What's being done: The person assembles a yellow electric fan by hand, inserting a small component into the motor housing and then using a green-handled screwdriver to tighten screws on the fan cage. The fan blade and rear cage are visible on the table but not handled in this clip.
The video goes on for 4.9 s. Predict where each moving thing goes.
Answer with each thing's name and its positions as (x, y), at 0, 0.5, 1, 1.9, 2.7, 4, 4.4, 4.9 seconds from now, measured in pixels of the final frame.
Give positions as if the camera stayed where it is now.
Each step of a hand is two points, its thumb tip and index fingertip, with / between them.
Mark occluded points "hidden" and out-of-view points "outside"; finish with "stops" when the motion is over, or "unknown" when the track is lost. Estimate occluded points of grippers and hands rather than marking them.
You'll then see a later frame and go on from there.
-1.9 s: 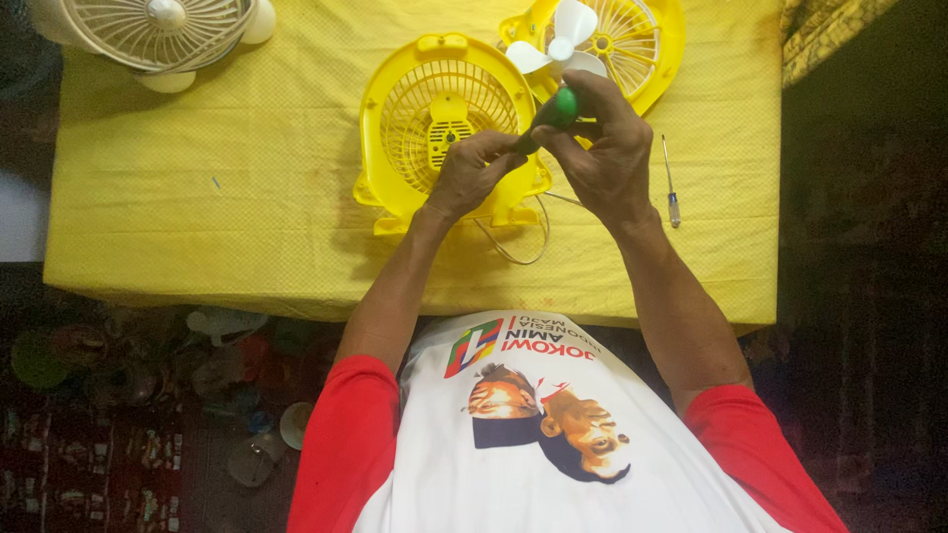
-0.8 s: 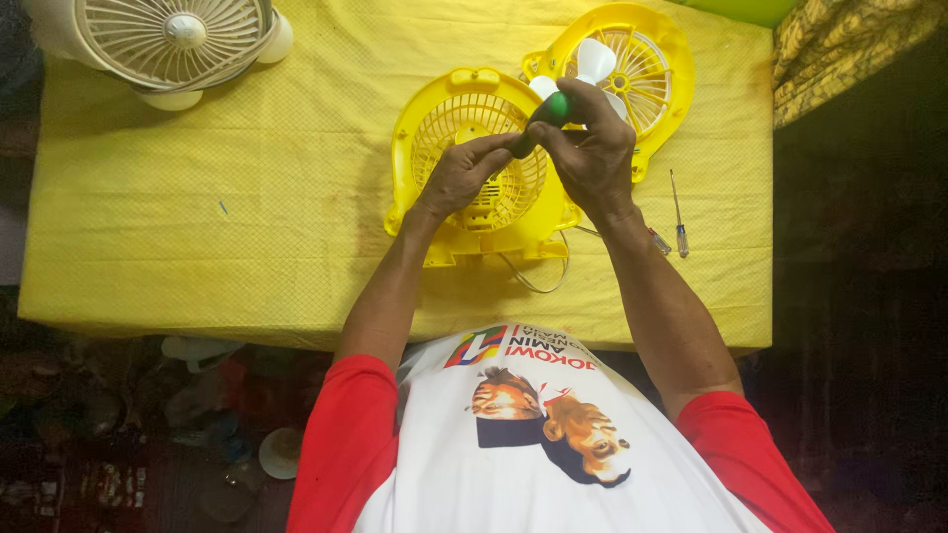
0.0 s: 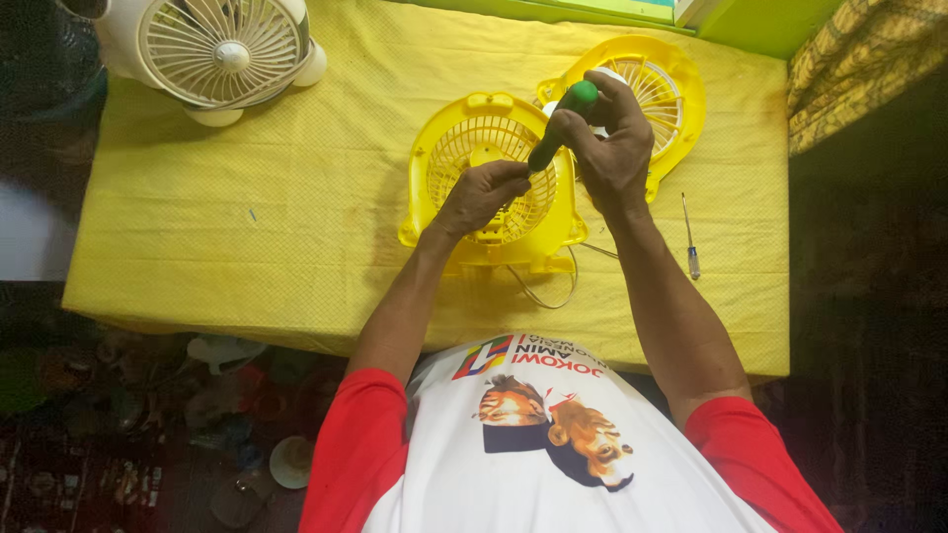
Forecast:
green-handled screwdriver: (560, 126) (571, 118) (619, 94) (567, 130) (574, 127) (523, 136) (517, 145) (513, 152)
metal screwdriver shaft: (518, 182) (529, 189) (505, 176) (469, 138) (499, 141) hidden hidden hidden
left hand: (527, 185)/(533, 172) (538, 167)/(548, 182) (511, 169)/(504, 126) (457, 131)/(425, 117) (466, 141)/(465, 138) (511, 171)/(514, 146) (507, 177)/(510, 151) (506, 180)/(510, 153)
right hand: (560, 115)/(584, 75) (585, 82)/(594, 68) (635, 74)/(665, 42) (593, 121)/(616, 103) (600, 114)/(622, 105) (507, 151)/(527, 105) (501, 159)/(520, 114) (500, 168)/(514, 123)

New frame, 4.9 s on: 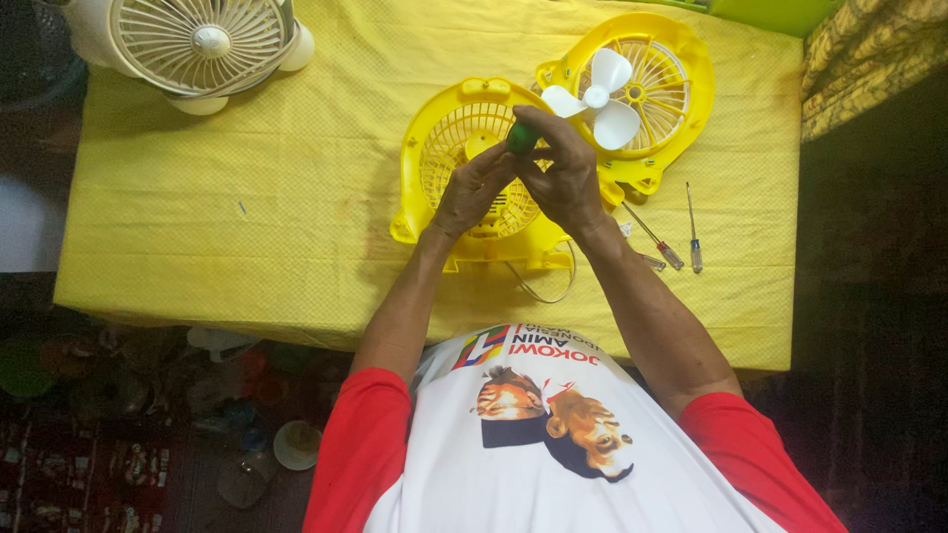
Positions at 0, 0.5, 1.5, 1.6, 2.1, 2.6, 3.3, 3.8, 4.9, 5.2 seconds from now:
green-handled screwdriver: (520, 141) (525, 142) (531, 151) (530, 150) (544, 148) (555, 145) (549, 144) (536, 146) (540, 152) (548, 157)
yellow fan cage with motor housing: (481, 173) (481, 173) (481, 173) (481, 173) (493, 176) (496, 178) stops
left hand: (512, 169)/(516, 141) (515, 172)/(518, 146) (520, 176)/(523, 155) (521, 176)/(524, 153) (464, 146)/(432, 102) (438, 150)/(443, 102) (440, 150)/(448, 104) stops
right hand: (508, 157)/(523, 111) (512, 158)/(523, 113) (512, 156)/(521, 110) (514, 156)/(521, 110) (511, 132)/(526, 138) (521, 134)/(535, 140) (517, 135)/(531, 131) (506, 145)/(515, 132) (511, 154)/(523, 144) (521, 145)/(531, 151)

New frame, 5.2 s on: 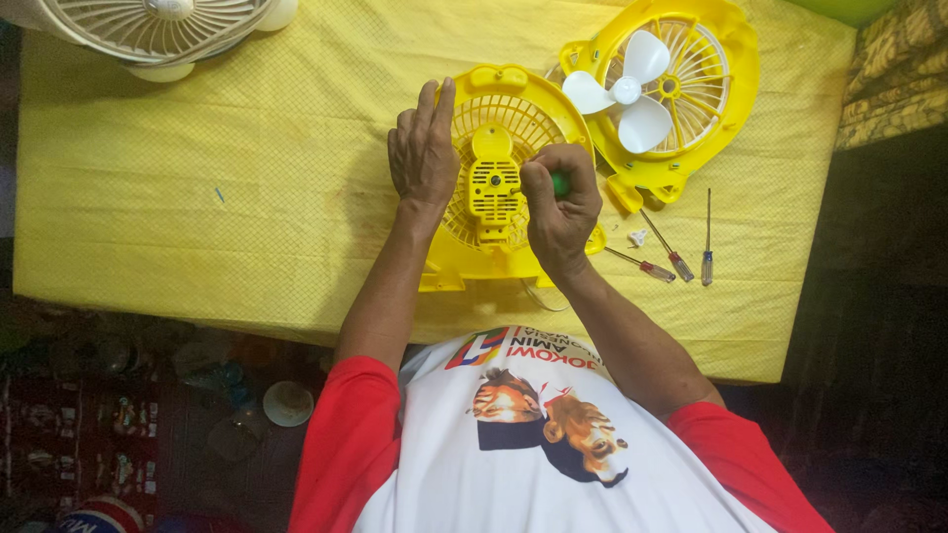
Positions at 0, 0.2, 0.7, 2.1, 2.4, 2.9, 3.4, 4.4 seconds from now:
right hand: (525, 169)/(536, 172) (527, 170)/(534, 184) (525, 171)/(544, 160) (511, 204)/(526, 211) (528, 166)/(545, 162) (522, 174)/(536, 200) (522, 169)/(540, 169) (533, 155)/(529, 169)

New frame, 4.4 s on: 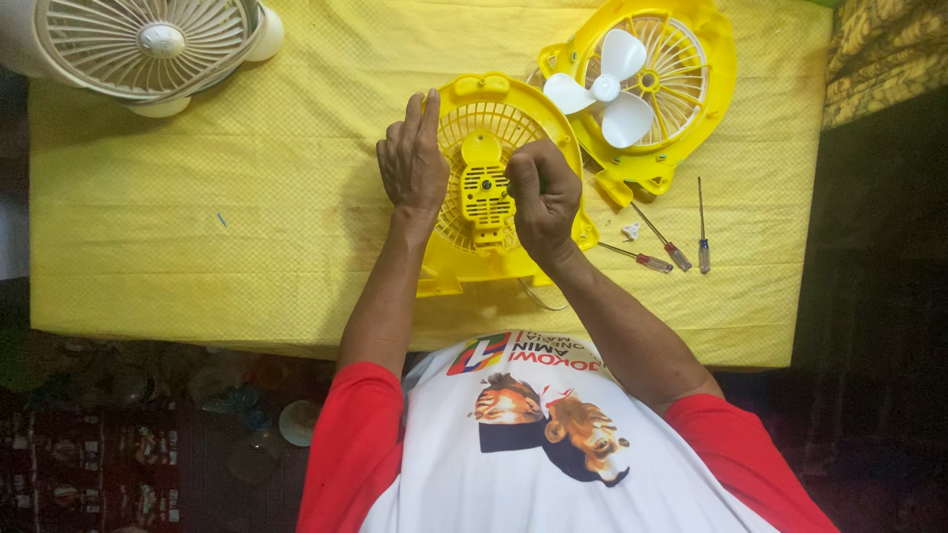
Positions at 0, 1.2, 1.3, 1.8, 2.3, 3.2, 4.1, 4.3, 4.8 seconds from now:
green-handled screwdriver: (539, 181) (546, 170) (548, 161) (553, 182) (563, 170) (555, 189) (548, 180) stops
metal screwdriver shaft: hidden hidden (506, 195) (516, 193) (526, 190) hidden hidden hidden hidden
left hand: (422, 143)/(429, 94) (425, 139)/(433, 90) (425, 143)/(433, 91) (426, 142)/(433, 91) (436, 143)/(442, 90) (427, 185)/(415, 128) stops
right hand: (515, 158)/(514, 172) (507, 183)/(519, 191) (513, 155)/(520, 159) (516, 165)/(521, 191) (514, 165)/(558, 139) (532, 202)/(557, 187) (499, 174)/(523, 185) (508, 187)/(529, 190) (523, 158)/(535, 177)

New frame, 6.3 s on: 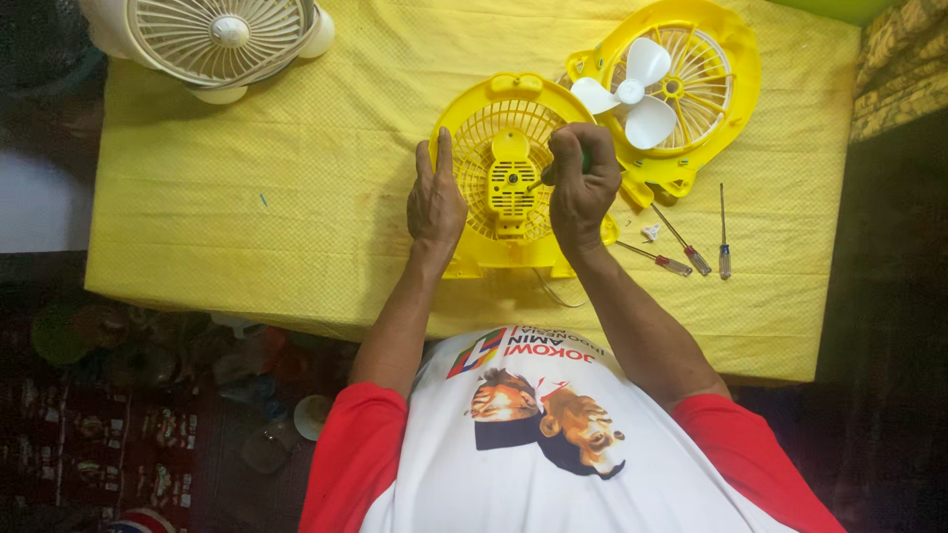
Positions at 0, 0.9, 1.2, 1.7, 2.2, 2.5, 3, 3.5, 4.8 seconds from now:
green-handled screwdriver: (560, 169) (562, 167) (561, 165) (564, 166) (573, 147) (561, 174) (559, 152) (554, 172) (574, 156)
right hand: (559, 138)/(557, 143) (535, 146)/(544, 154) (528, 162)/(541, 176) (542, 134)/(543, 147) (545, 134)/(552, 141) (538, 152)/(543, 161) (530, 154)/(532, 155) (522, 152)/(528, 177) (548, 142)/(565, 143)

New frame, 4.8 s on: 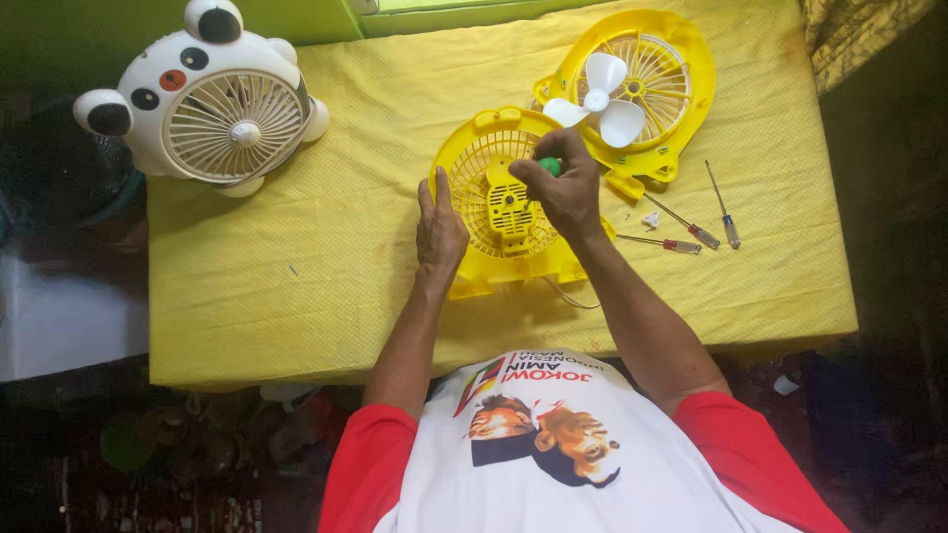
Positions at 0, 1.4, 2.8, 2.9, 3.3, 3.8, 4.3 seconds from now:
green-handled screwdriver: (547, 169) (520, 180) (523, 167) (522, 169) (534, 187) (529, 176) (528, 180)
left hand: (452, 215)/(437, 170) (519, 233)/(496, 187) stops
right hand: (519, 163)/(536, 160) (498, 190)/(525, 167) (488, 178)/(531, 152) (490, 179)/(531, 159) (520, 199)/(529, 181) (525, 162)/(521, 141) (492, 186)/(514, 192)

